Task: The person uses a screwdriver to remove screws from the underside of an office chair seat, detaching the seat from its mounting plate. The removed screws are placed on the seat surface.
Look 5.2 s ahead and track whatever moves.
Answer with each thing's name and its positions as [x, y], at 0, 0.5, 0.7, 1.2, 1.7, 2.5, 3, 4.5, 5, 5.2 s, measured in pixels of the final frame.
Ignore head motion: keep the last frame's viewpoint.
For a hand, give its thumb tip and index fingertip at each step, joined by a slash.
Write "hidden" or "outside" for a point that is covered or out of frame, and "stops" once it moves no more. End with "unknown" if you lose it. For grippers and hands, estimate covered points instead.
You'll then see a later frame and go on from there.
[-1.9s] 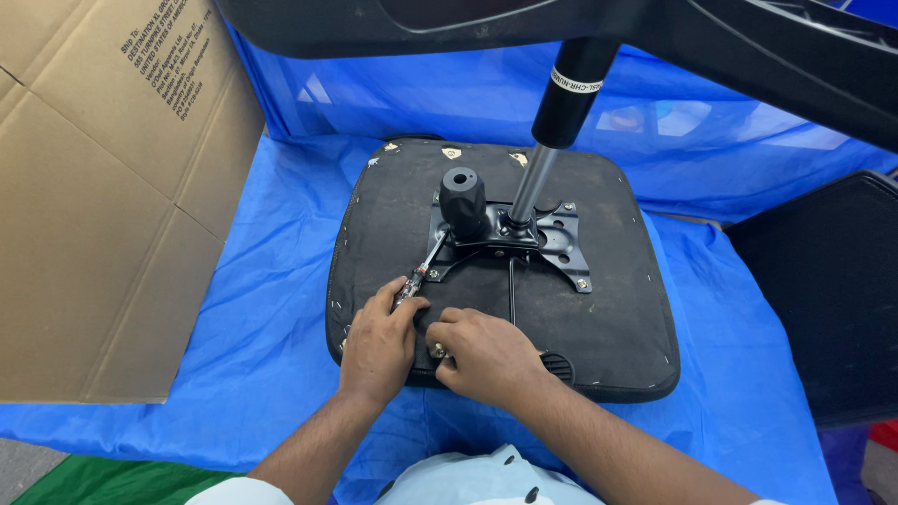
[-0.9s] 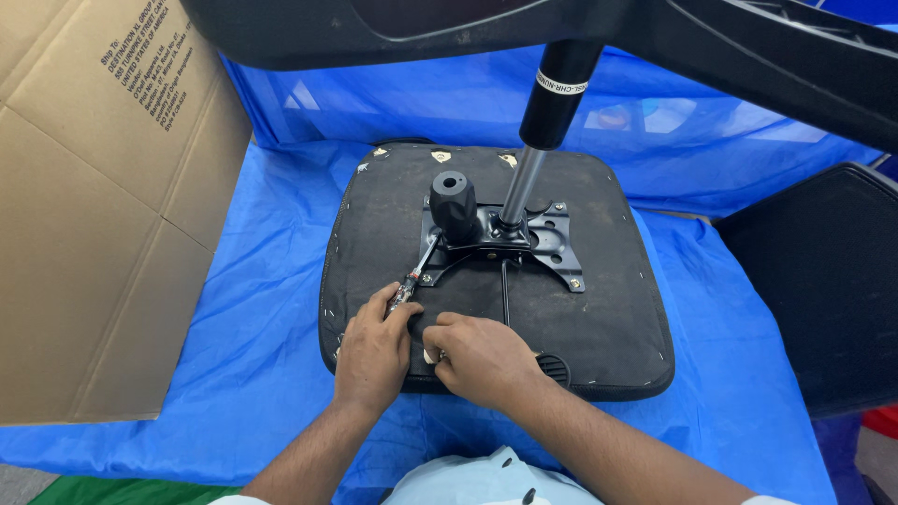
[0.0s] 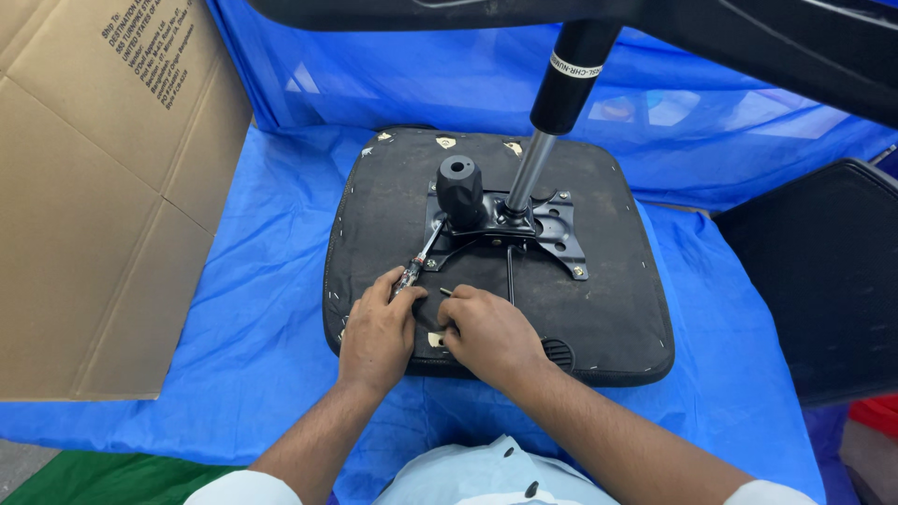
clear-handled screwdriver: [418, 261] [416, 263] [419, 259] [427, 260] [505, 290] [531, 286] [535, 280] hidden hidden hidden
left hand: [408, 309]/[419, 292] [409, 306]/[418, 291] [410, 304]/[419, 289] [415, 278]/[416, 251] [504, 299]/[498, 278] [535, 298]/[527, 285] [540, 297]/[534, 284] [589, 266]/[560, 266] [591, 268]/[563, 270] [586, 282]/[568, 251]
right hand: [451, 328]/[447, 327] [504, 281]/[498, 271] [571, 284]/[570, 277] [564, 344]/[565, 337] [569, 352]/[567, 335] [543, 358]/[542, 343] [538, 360]/[540, 349] [540, 366]/[538, 352] [549, 362]/[545, 351] [552, 359]/[547, 347]

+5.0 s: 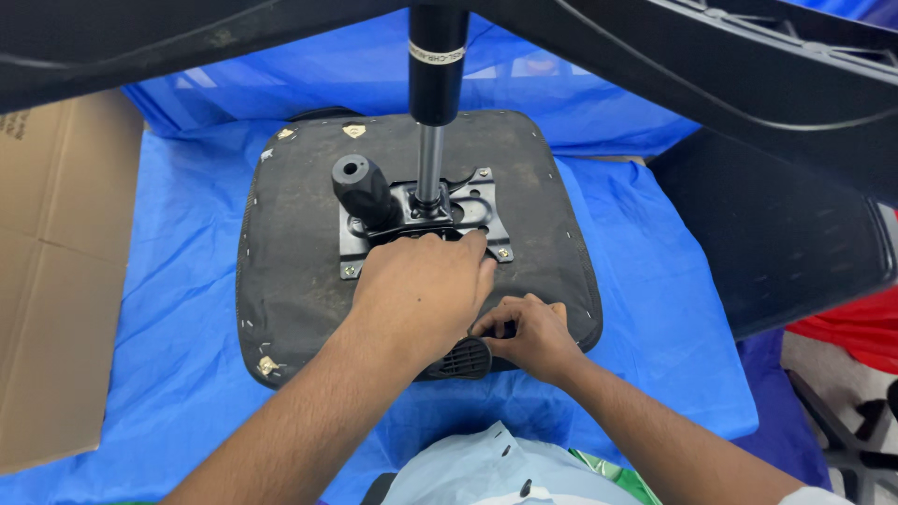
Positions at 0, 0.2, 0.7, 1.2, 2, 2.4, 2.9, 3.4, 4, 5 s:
left hand: [485, 263]/[463, 267] [479, 281]/[464, 247] [467, 277]/[447, 271] [467, 260]/[452, 259] [444, 240]/[432, 249] [476, 242]/[464, 245] [494, 296]/[480, 283] [464, 295]/[442, 284] [473, 277]/[449, 280] [487, 286]/[459, 281]

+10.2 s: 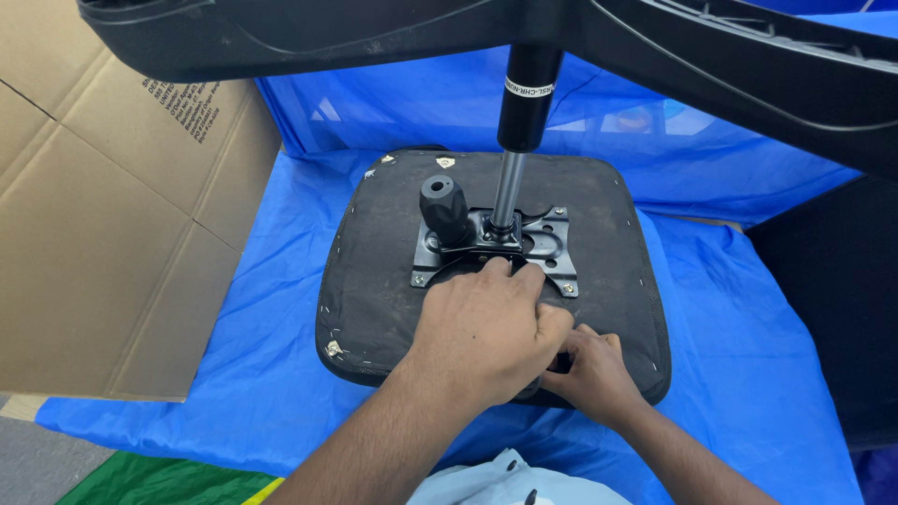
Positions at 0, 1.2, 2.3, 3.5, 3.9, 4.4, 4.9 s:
left hand: [551, 303]/[523, 298] [542, 301]/[530, 297] [547, 293]/[529, 302] [540, 291]/[516, 297] [538, 307]/[521, 291] [542, 311]/[522, 294] [538, 307]/[510, 312]

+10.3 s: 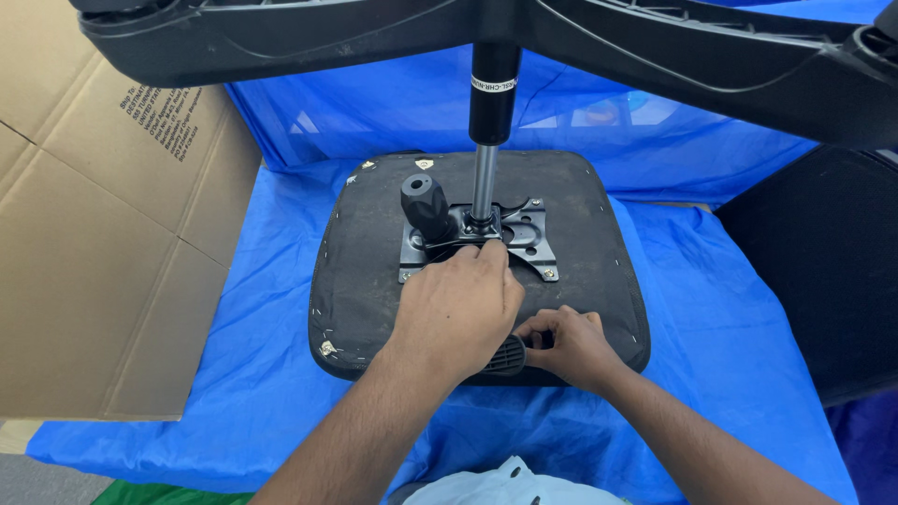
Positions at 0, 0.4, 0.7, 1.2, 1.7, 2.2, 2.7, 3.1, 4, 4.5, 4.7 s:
left hand: [510, 270]/[491, 274] [520, 274]/[502, 280] [517, 268]/[498, 279] [512, 269]/[494, 277] [518, 270]/[493, 282] [520, 264]/[506, 263] [524, 271]/[509, 276] [525, 270]/[505, 272] [516, 267]/[494, 270] [510, 268]/[492, 271] [509, 268]/[489, 280]

